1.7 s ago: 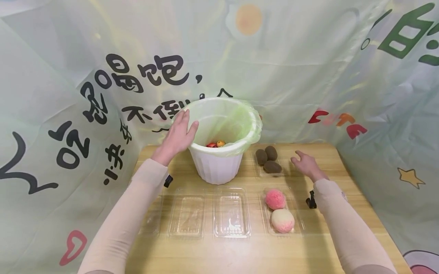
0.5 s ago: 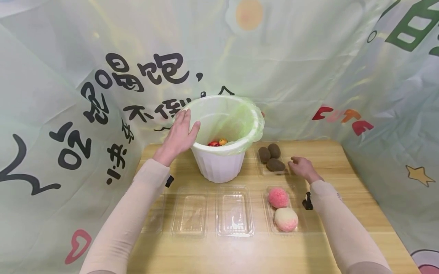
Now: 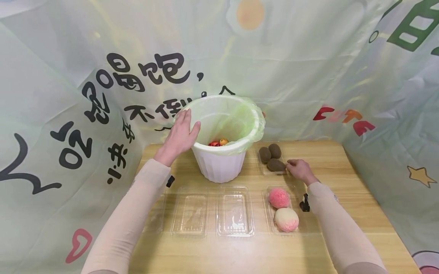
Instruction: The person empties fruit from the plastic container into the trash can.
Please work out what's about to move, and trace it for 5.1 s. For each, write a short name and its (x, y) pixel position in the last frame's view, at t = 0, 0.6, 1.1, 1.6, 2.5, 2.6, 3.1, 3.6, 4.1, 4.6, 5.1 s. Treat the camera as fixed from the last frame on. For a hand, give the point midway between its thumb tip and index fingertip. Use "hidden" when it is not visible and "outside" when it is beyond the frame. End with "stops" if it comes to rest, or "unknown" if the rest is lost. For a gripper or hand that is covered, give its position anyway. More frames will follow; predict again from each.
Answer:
clear plastic container: (273, 158) (273, 159) (277, 153) (280, 138) (265, 95) (258, 93) (240, 85) (237, 86) (231, 89) (231, 85) (233, 85)
brown kiwi: (265, 155) (265, 155) (268, 145) (271, 131) (252, 91) (246, 90) (230, 82) (226, 87) (220, 111) hidden hidden
brown kiwi: (275, 151) (275, 151) (279, 143) (283, 128) (267, 84) (261, 82) (247, 74) (242, 77) (230, 89) (227, 84) (228, 83)
brown kiwi: (276, 165) (276, 165) (279, 158) (284, 144) (269, 107) (263, 105) (247, 99) (244, 100) (242, 105) (234, 104) (233, 105)
right hand: (292, 163) (291, 163) (295, 156) (302, 141) (287, 101) (281, 99) (265, 93) (261, 92) stops

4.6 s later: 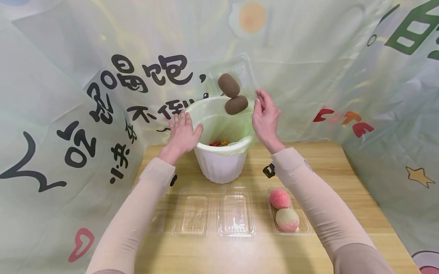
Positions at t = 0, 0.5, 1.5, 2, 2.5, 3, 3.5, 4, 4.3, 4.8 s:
clear plastic container: (233, 87) (235, 87) (233, 88) (233, 87) (251, 87) (280, 104) (287, 124) (279, 146) (275, 155) (275, 163)
right hand: (259, 95) (263, 95) (260, 97) (260, 97) (277, 95) (305, 109) (307, 133) (300, 152) (298, 159) (297, 164)

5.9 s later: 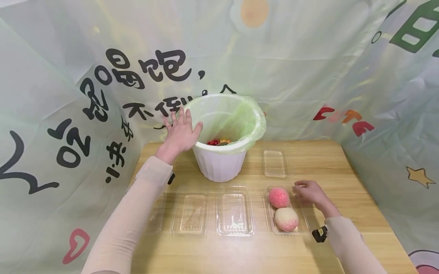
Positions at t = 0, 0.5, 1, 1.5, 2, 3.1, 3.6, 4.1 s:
clear plastic container: (283, 210) (283, 210) (283, 210) (283, 208) (291, 186) (279, 125) (261, 112) (243, 100)
pink peach: (279, 198) (279, 198) (279, 198) (279, 196) (287, 173) (276, 113) (260, 100) (243, 87)
cream and pink peach: (286, 219) (286, 219) (285, 219) (285, 217) (292, 193) (280, 133) (261, 120) (240, 112)
right hand: (300, 186) (299, 197) (298, 200) (300, 198) (310, 178) (297, 116) (280, 105) (264, 92)

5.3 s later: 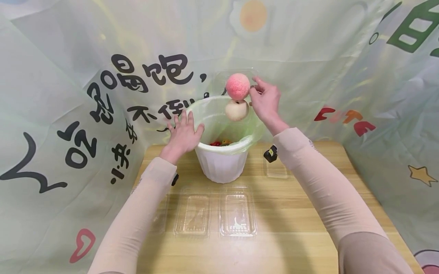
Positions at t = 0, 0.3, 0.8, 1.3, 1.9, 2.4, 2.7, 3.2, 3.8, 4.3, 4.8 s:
clear plastic container: (238, 98) (237, 98) (236, 96) (236, 94) (241, 92) (259, 91) (275, 95) (298, 113) (290, 152) (287, 182) (282, 201)
pink peach: (238, 87) (236, 88) (229, 90) (223, 103) hidden hidden hidden hidden hidden hidden hidden
right hand: (257, 81) (256, 81) (256, 81) (258, 77) (262, 74) (283, 71) (303, 75) (320, 99) (313, 140) (307, 167) (300, 187)

